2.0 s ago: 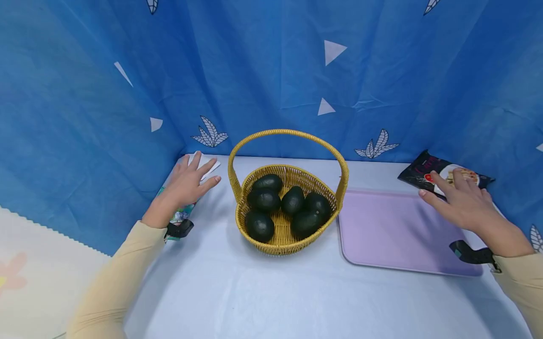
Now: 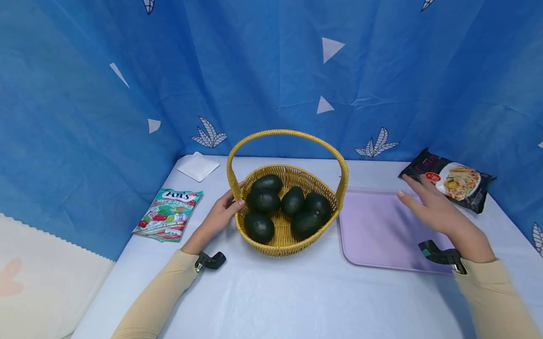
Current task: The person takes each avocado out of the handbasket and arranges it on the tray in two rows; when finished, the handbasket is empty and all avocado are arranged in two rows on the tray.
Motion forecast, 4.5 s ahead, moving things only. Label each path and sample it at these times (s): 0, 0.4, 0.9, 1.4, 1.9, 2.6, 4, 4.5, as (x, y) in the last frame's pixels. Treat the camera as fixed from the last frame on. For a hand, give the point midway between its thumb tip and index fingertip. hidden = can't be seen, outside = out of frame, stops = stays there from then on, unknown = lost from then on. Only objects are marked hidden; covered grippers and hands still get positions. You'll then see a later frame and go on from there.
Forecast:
dark green avocado: (306, 224) (306, 224) (306, 224) (306, 224) (306, 224) (299, 227) (286, 224) (287, 224)
right hand: (404, 183) (403, 179) (377, 192) (348, 214) (314, 222) (290, 225) (275, 225) (276, 226)

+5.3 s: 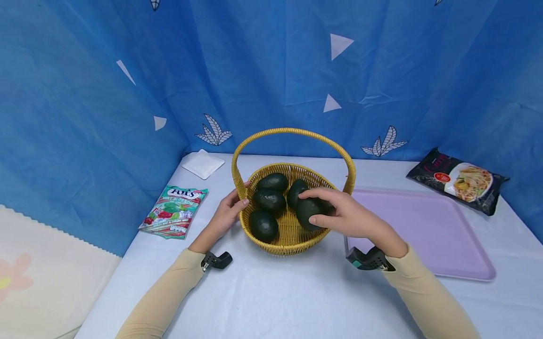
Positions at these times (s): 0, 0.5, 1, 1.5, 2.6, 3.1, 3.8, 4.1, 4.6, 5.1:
dark green avocado: (312, 213) (341, 227) (367, 224) (367, 212) (357, 202) stops
right hand: (305, 210) (336, 223) (364, 220) (363, 204) (352, 193) (354, 188) (360, 185) (367, 180) (371, 180) (366, 195)

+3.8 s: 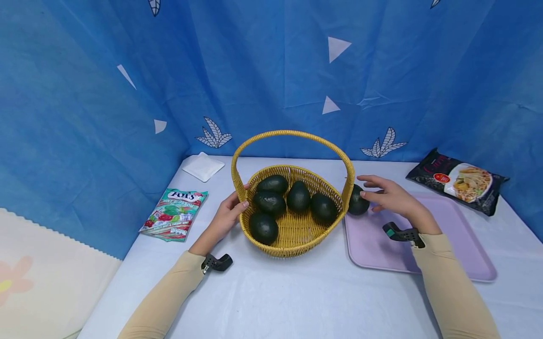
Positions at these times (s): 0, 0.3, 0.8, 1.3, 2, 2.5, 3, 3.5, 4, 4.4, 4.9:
right hand: (360, 186) (366, 181) (370, 181) (365, 196) (339, 211) (295, 219) (268, 223) (260, 227) (259, 229) (259, 238) (261, 239)

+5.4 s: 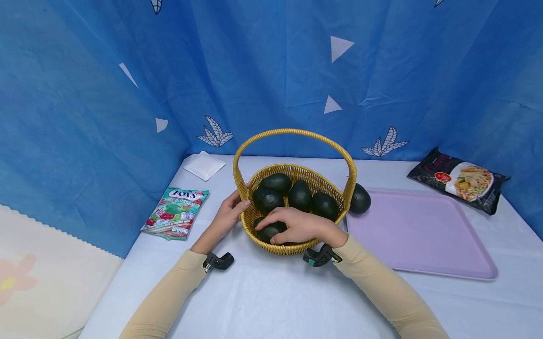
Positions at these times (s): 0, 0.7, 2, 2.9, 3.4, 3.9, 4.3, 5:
dark green avocado: (271, 231) (287, 224) (362, 225) (404, 200) stops
right hand: (263, 238) (278, 226) (360, 222) (400, 193) (400, 196) (400, 193) stops

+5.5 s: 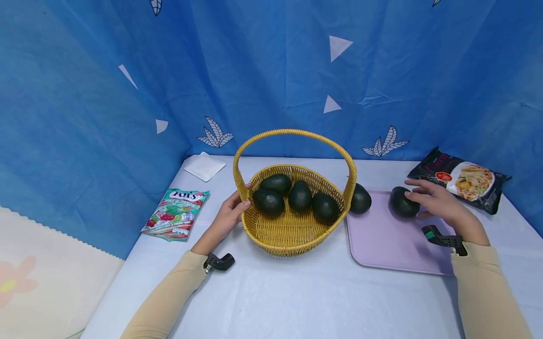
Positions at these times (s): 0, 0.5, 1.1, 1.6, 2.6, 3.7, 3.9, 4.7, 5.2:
dark green avocado: (326, 208) (326, 208) (326, 208) (326, 208) (324, 208) (314, 217) stops
right hand: (409, 188) (423, 178) (401, 185) (370, 202) (310, 212) (305, 217) stops

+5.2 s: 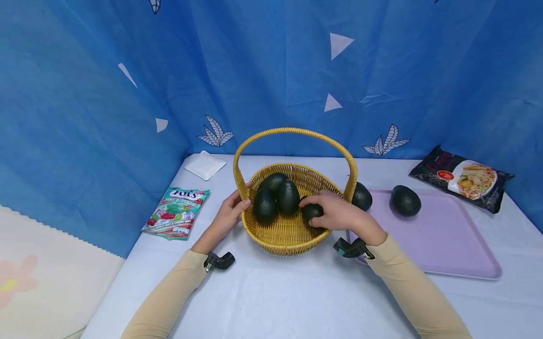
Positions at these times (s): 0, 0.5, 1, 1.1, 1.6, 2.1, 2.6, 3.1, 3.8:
dark green avocado: (313, 213) (312, 207) (311, 206) (311, 206) (310, 207) (327, 216) (355, 230) (395, 221) (446, 205)
right hand: (306, 216) (304, 210) (303, 209) (303, 209) (303, 210) (323, 216) (353, 229) (396, 220) (442, 198)

